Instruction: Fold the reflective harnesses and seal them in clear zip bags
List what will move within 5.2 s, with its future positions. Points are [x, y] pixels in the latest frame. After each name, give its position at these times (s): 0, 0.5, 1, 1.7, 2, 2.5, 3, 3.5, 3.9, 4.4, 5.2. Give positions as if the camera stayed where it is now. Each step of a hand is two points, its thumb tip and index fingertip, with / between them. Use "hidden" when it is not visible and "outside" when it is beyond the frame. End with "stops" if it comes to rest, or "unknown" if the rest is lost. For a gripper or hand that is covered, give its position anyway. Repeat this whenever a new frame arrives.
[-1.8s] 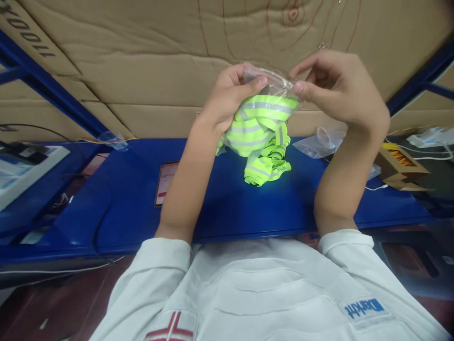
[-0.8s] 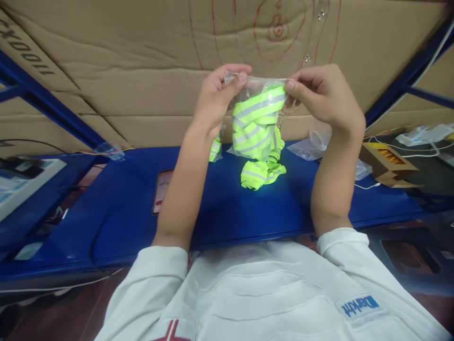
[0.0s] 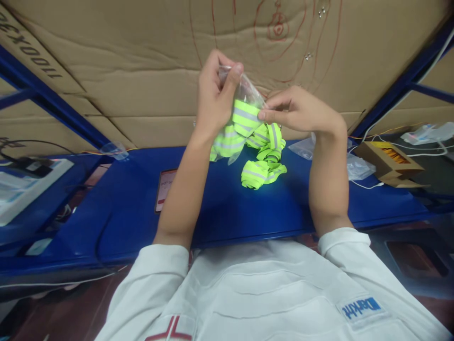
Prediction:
clear zip bag with folded reflective harness: [238, 118] [235, 118] [238, 119] [248, 112] [251, 115] [251, 112] [247, 110] stops
left hand: [237, 60]/[233, 77] [237, 47]/[233, 72] [234, 53]/[231, 76] [236, 64]/[228, 57] [231, 86]/[227, 53] [237, 77]/[229, 52] [240, 67]/[230, 54] [241, 67]/[231, 54] [242, 68]/[233, 54] [243, 74]/[237, 55] [241, 67]/[237, 53]

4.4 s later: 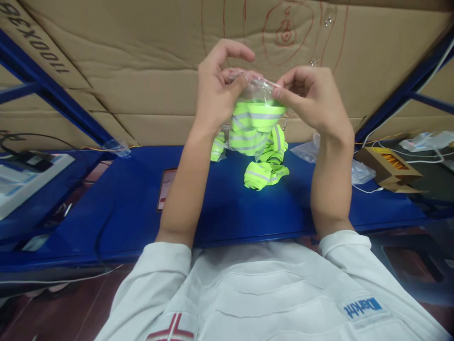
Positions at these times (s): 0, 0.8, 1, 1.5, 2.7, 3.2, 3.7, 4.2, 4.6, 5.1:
clear zip bag with folded reflective harness: [253, 116] [255, 114] [258, 117] [260, 119] [259, 125] [259, 129] [262, 134] [259, 133] [263, 138] [265, 130]
left hand: [253, 78]/[248, 59] [253, 70]/[249, 57] [258, 85]/[256, 62] [267, 98]/[271, 75] [269, 98]/[271, 76] [268, 100]/[255, 101] [261, 103]/[259, 110] [269, 104]/[263, 109] [271, 110]/[266, 117] [257, 92]/[259, 104]
right hand: [263, 93]/[275, 98] [268, 91]/[275, 95] [265, 91]/[273, 98] [261, 94]/[272, 101] [260, 103]/[272, 105] [264, 107]/[274, 109] [259, 112]/[270, 112] [257, 112]/[271, 112] [258, 117]/[272, 117] [264, 112]/[274, 110]

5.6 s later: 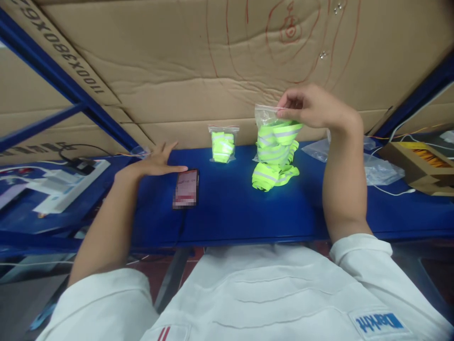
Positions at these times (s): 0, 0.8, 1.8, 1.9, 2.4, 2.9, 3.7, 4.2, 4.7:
clear zip bag with folded reflective harness: [275, 135] [264, 138] [235, 140] [238, 139] [235, 142] [236, 141] [226, 147] stops
neon reflective harness with black buckle: hidden hidden [268, 139] [268, 139] [268, 139] [268, 139] [270, 123] [266, 112] [253, 128]
left hand: [191, 168]/[176, 142] [220, 137]/[218, 118] [233, 124]/[234, 129] [234, 123]/[235, 127] [225, 124]/[228, 124] [237, 124]/[234, 119] [264, 151]/[266, 100] [259, 129]/[262, 87] [247, 120]/[250, 99]
right hand: [276, 118]/[279, 118] [273, 120]/[275, 118] [253, 126]/[254, 125] [255, 124]/[254, 124] [273, 131]/[274, 117] unknown

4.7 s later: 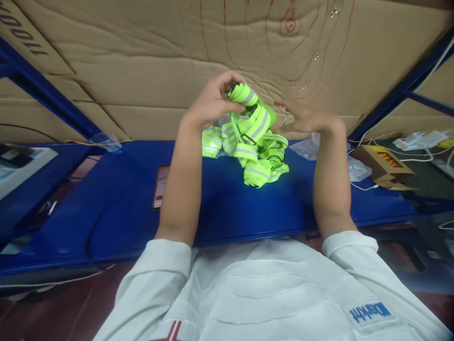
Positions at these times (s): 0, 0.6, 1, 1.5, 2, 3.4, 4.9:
neon reflective harness with black buckle: [250, 121] [257, 124] [266, 124] [259, 127] [254, 127] [258, 133] [263, 139]
left hand: [243, 113]/[247, 90] [259, 114]/[265, 87] [265, 124]/[273, 94] [272, 100]/[270, 104] [248, 118]/[257, 92] [246, 77]/[240, 72] [263, 119]/[266, 109]

